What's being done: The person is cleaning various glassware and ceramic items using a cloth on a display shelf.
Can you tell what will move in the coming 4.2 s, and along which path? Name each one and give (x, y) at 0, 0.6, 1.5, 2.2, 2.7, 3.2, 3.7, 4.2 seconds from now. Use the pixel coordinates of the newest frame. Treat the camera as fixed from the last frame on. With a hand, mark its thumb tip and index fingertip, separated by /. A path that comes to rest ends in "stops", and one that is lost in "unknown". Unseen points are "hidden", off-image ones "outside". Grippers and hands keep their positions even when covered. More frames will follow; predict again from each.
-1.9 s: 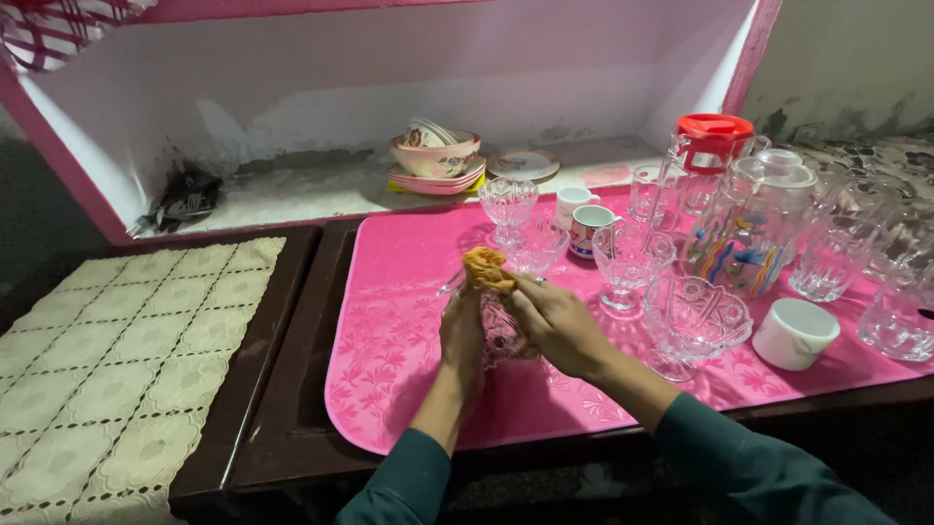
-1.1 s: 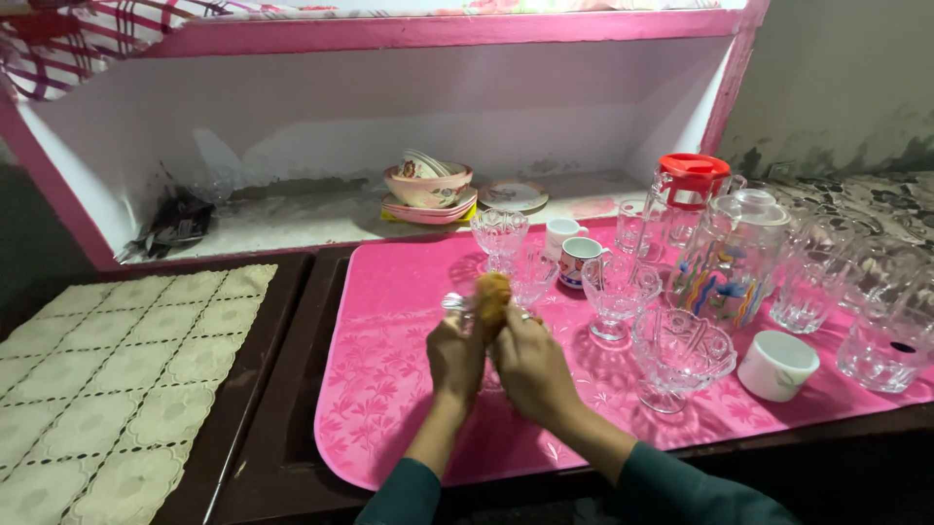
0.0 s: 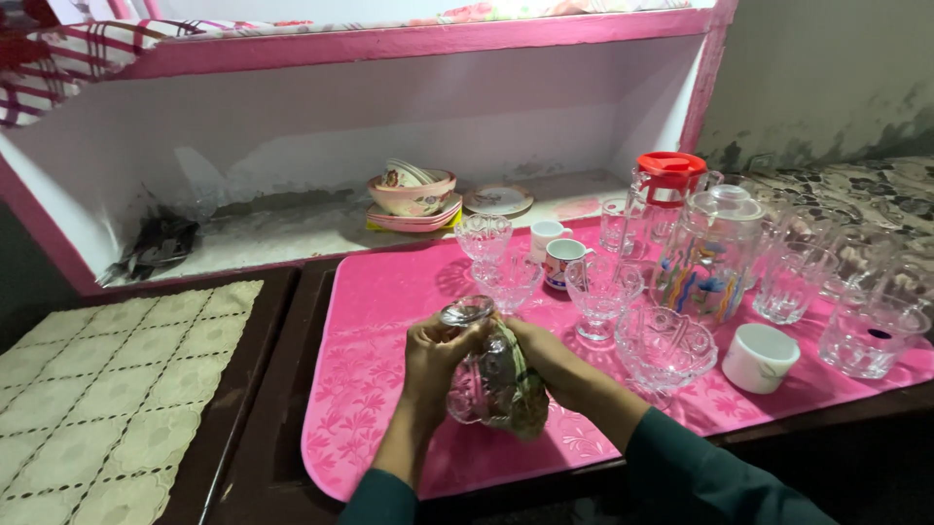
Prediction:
green and yellow cloth: (520, 391) (491, 298) (503, 397) (518, 391) (523, 383) (526, 387) (565, 382) (552, 381)
footed cut-glass dessert bowl: (479, 367) (472, 347) (462, 340) (482, 340) (488, 335) (485, 310) (511, 334) (503, 333)
left hand: (481, 326)/(487, 316) (471, 310)/(468, 315) (475, 305)/(436, 286) (444, 277)/(446, 259) (448, 295)/(445, 295) (443, 302)/(451, 302) (531, 384)/(475, 295) (525, 364)/(475, 307)
right hand: (501, 316)/(477, 331) (481, 339)/(490, 327) (492, 324)/(490, 334) (508, 308)/(475, 328) (524, 291)/(494, 316) (507, 305)/(486, 318) (547, 310)/(555, 318) (544, 312)/(554, 322)

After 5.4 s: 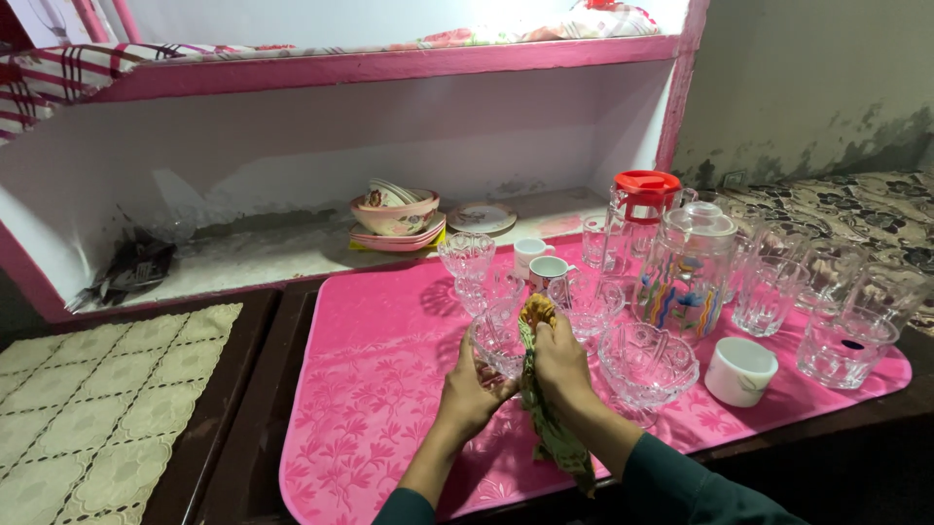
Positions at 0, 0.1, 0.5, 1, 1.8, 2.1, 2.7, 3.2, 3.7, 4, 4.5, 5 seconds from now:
green and yellow cloth: (546, 401) (547, 401) (545, 397) (546, 396) (544, 401) (540, 395) (533, 364) (536, 392) (493, 363) (365, 327) (220, 293) (204, 262)
left hand: (521, 383)/(473, 323) (519, 385)/(473, 320) (449, 303)/(451, 309) (477, 294)/(466, 314) (468, 307)/(471, 330) (472, 309)/(482, 325) (473, 314)/(472, 332) (474, 324)/(477, 338) (427, 323)/(429, 331) (359, 325)/(368, 317) (230, 301)/(226, 280) (162, 263)/(144, 225)
right hand: (543, 325)/(547, 322) (544, 328)/(548, 320) (544, 331)/(551, 324) (541, 333)/(546, 323) (541, 334)/(542, 333) (530, 331)/(525, 333) (531, 324)/(557, 300) (522, 324)/(540, 301) (492, 307)/(494, 292) (377, 277)/(369, 257) (250, 286)/(225, 260) (239, 248)/(224, 226)

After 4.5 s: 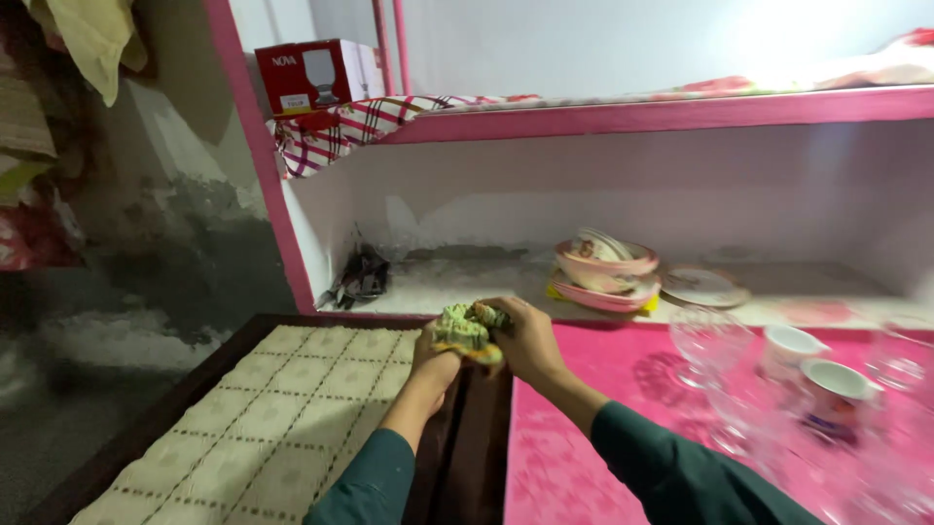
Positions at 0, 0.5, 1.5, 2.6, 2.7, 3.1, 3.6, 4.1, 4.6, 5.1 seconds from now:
green and yellow cloth: (467, 332) (442, 294) (446, 287) (675, 417) (685, 394) (714, 489) outside outside outside outside
footed cut-glass dessert bowl: hidden (400, 246) (413, 256) (602, 381) (625, 410) (658, 493) outside outside outside outside
left hand: (470, 341)/(469, 319) (403, 286)/(396, 251) (406, 251)/(408, 259) (596, 380)/(602, 366) (624, 408)/(624, 400) outside/(643, 425) outside/(571, 482) outside/(615, 494) outside/(658, 492) outside/(687, 516)
right hand: (497, 333)/(482, 303) (473, 286)/(464, 262) (462, 275)/(448, 251) (633, 393)/(617, 360) (649, 419)/(629, 383) (714, 516)/(702, 500) outside outside outside outside

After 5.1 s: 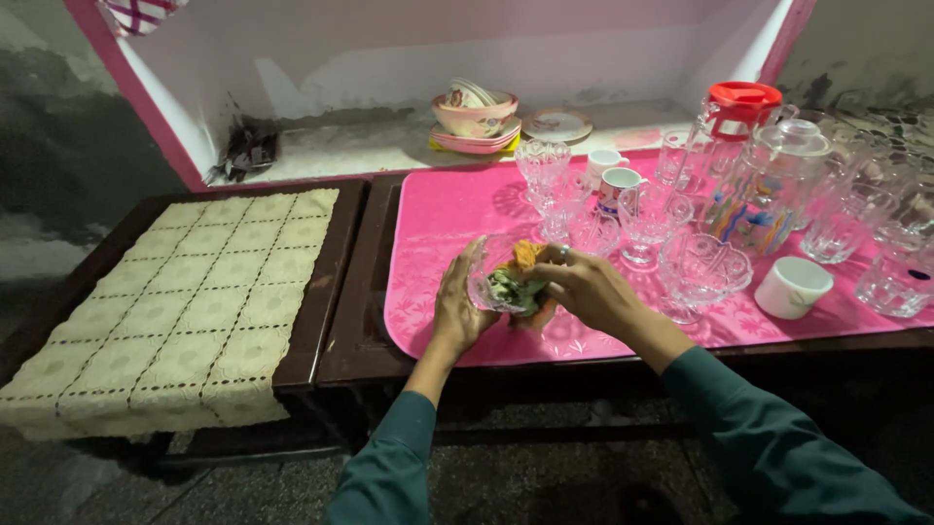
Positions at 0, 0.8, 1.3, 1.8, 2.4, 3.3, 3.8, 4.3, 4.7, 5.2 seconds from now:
green and yellow cloth: (518, 280) (521, 297) (553, 268) (614, 249) (603, 264) (520, 295) (526, 287) (516, 283) (511, 270) (519, 278)
footed cut-glass dessert bowl: (498, 276) (506, 285) (531, 257) (575, 211) (564, 245) (508, 287) (512, 282) (507, 283) (516, 268) (520, 267)
left hand: (505, 298)/(478, 238) (522, 311)/(491, 247) (554, 291)/(516, 213) (591, 240)/(564, 168) (595, 274)/(554, 192) (529, 303)/(496, 242) (530, 294)/(503, 233) (519, 285)/(499, 231) (519, 283)/(501, 229) (518, 275)/(506, 230)
right hand: (548, 288)/(525, 275) (537, 289)/(535, 271) (573, 268)/(566, 244) (620, 266)/(593, 224) (596, 263)/(568, 235) (523, 294)/(506, 272) (534, 275)/(513, 260) (517, 275)/(500, 267) (504, 291)/(512, 290) (508, 295)/(499, 284)

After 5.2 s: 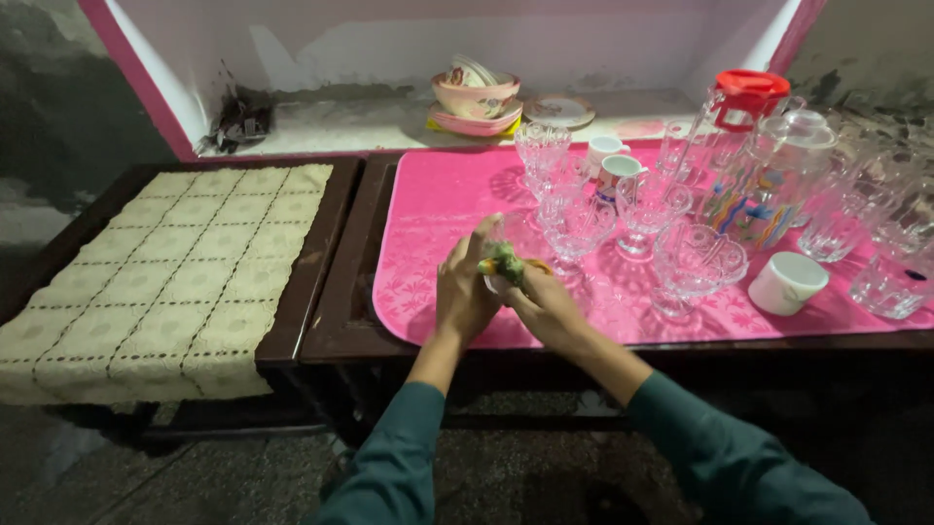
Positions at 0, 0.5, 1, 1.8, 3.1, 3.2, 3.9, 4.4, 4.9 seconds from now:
green and yellow cloth: (505, 267) (513, 260) (510, 258) (507, 261) (512, 305) (513, 307) (536, 321) (530, 273) (530, 305)
footed cut-glass dessert bowl: (506, 255) (500, 256) (499, 252) (496, 259) (512, 295) (516, 297) (528, 307) (530, 288) (532, 299)
left hand: (505, 264)/(495, 216) (496, 270)/(479, 214) (513, 259)/(485, 207) (495, 269)/(479, 222) (516, 325)/(505, 240) (516, 332)/(507, 242) (525, 335)/(526, 251) (518, 321)/(516, 233) (521, 327)/(522, 245)
right hand: (494, 284)/(485, 272) (519, 272)/(509, 244) (520, 285)/(500, 272) (499, 308)/(491, 280) (519, 306)/(494, 294) (520, 303)/(501, 293) (545, 321)/(523, 316) (539, 271)/(528, 262) (527, 299)/(514, 290)

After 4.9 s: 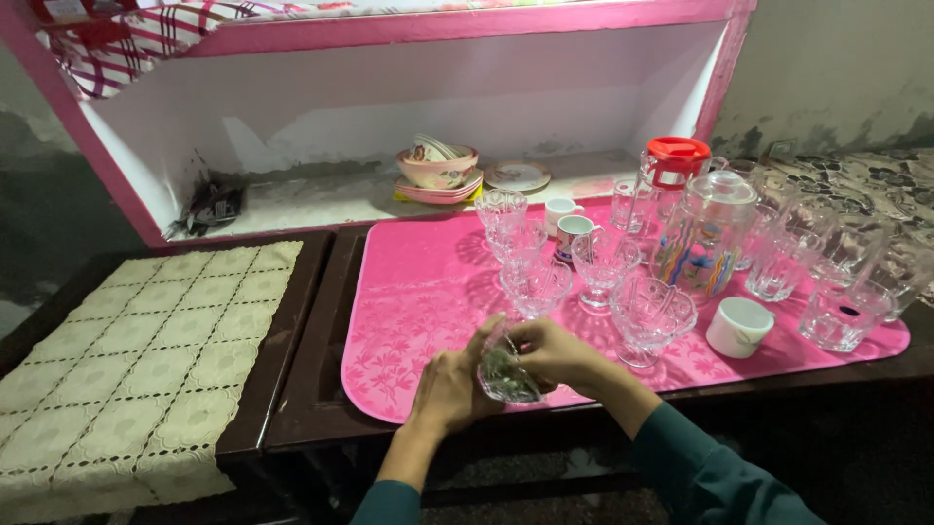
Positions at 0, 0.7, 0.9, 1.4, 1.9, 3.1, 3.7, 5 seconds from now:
green and yellow cloth: (508, 370) (510, 367) (495, 352) (515, 347) (516, 345) (515, 376) (527, 349) (482, 356)
footed cut-glass dessert bowl: (509, 365) (513, 361) (500, 354) (519, 366) (520, 360) (508, 369) (509, 386) (475, 346)
left hand: (501, 394)/(495, 312) (512, 395)/(500, 306) (506, 383)/(483, 299) (525, 400)/(504, 309) (522, 390)/(499, 304) (508, 409)/(490, 318) (519, 409)/(491, 336) (436, 325)/(478, 316)
right hand: (504, 364)/(491, 356) (505, 368)/(496, 359) (498, 344)/(489, 338) (526, 350)/(516, 330) (530, 352)/(515, 328) (535, 389)/(491, 383) (520, 397)/(497, 398) (491, 358)/(473, 338)

